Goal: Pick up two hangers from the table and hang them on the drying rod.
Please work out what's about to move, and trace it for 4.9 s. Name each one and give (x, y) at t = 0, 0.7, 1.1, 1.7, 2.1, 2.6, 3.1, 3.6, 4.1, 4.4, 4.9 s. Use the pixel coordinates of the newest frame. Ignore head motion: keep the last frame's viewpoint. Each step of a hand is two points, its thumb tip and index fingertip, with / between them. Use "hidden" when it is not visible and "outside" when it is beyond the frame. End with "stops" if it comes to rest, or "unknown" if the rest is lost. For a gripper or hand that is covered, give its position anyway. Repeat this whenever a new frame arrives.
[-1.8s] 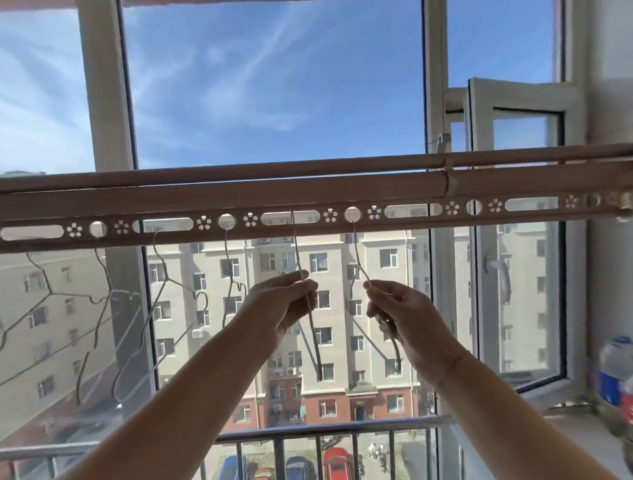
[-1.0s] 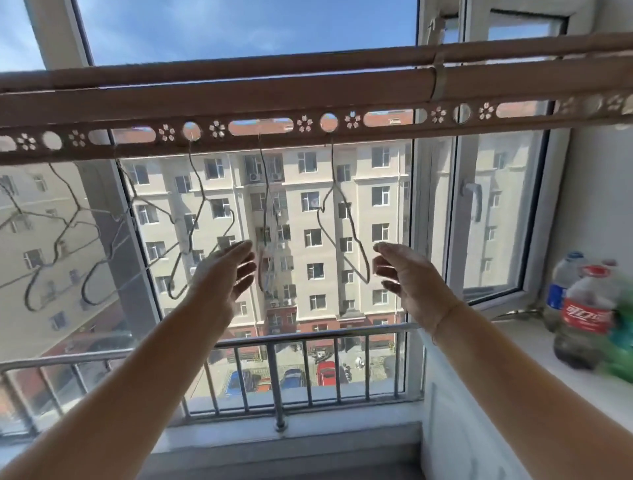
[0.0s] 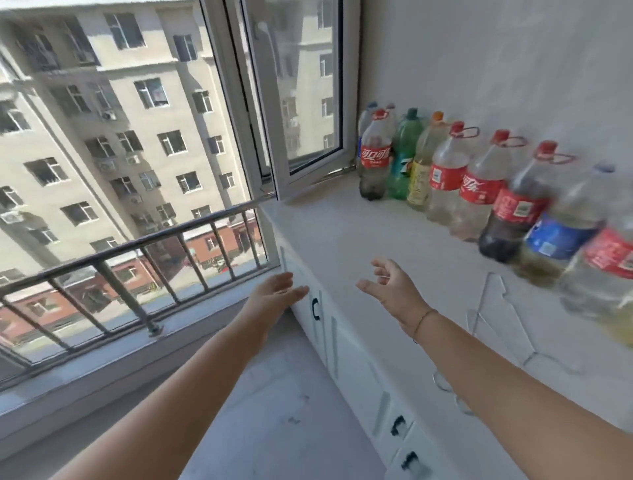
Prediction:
pale teal wire hanger: (502, 332) (502, 332) (502, 332) (502, 332) (496, 340) (497, 333) (487, 313) (355, 262) (170, 125) (97, 37) (72, 25)
white wire hanger: (470, 351) (470, 351) (501, 363) (552, 366) (610, 410) (606, 422) (567, 372) (437, 268) (260, 135) (173, 22) (154, 3)
left hand: (308, 287)/(296, 272) (470, 347)/(459, 337) (450, 360)/(444, 358) (499, 344)/(495, 344) (535, 368)/(521, 358) (516, 354)/(512, 351) (481, 296)/(488, 298) (352, 225)/(359, 221) (168, 77)/(176, 73) outside outside
right hand: (357, 278)/(370, 260) (553, 396)/(561, 388) (489, 398)/(493, 395) (583, 376)/(579, 375) (618, 417)/(612, 412) (611, 417)/(607, 413) (570, 350)/(569, 346) (431, 244)/(425, 237) (231, 90)/(229, 87) outside outside

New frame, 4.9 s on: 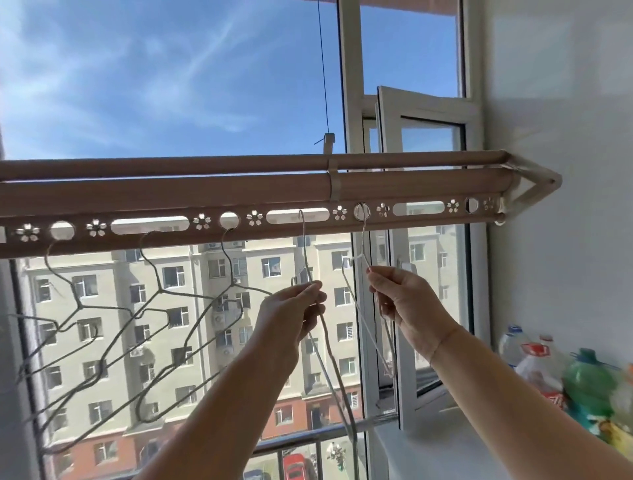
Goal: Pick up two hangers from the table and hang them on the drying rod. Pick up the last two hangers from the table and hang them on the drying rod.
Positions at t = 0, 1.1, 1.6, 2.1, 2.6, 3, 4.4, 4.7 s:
pale teal wire hanger: (324, 341) (304, 337) stops
white wire hanger: (371, 302) (369, 315) stops
left hand: (319, 289)/(325, 286) (354, 462)/(350, 445) outside unknown
right hand: (367, 278)/(364, 272) (470, 441)/(470, 421) outside unknown

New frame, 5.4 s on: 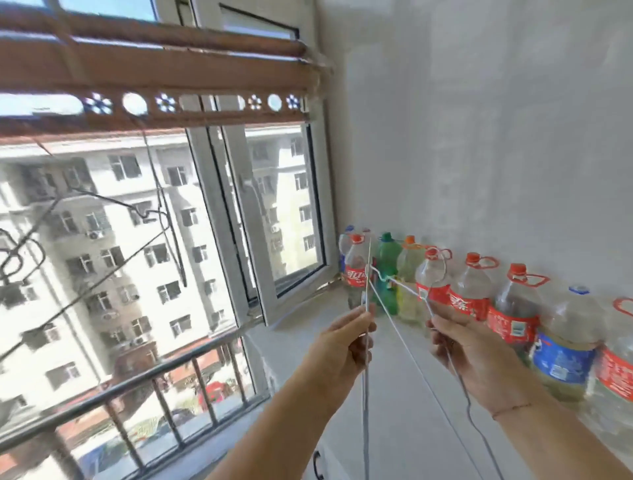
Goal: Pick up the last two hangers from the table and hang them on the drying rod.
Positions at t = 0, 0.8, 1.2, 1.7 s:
lavender wire hanger: (367, 356) (264, 216) (262, 207) (254, 212)
lavender wire hanger: (435, 366) (313, 207) (309, 210) (306, 212)
left hand: (371, 321)/(380, 311) (255, 167)/(255, 159) (250, 165)/(251, 159) (238, 172)/(240, 169)
right hand: (428, 321)/(422, 306) (285, 152)/(278, 155) (284, 162)/(277, 165) (282, 162)/(277, 167)

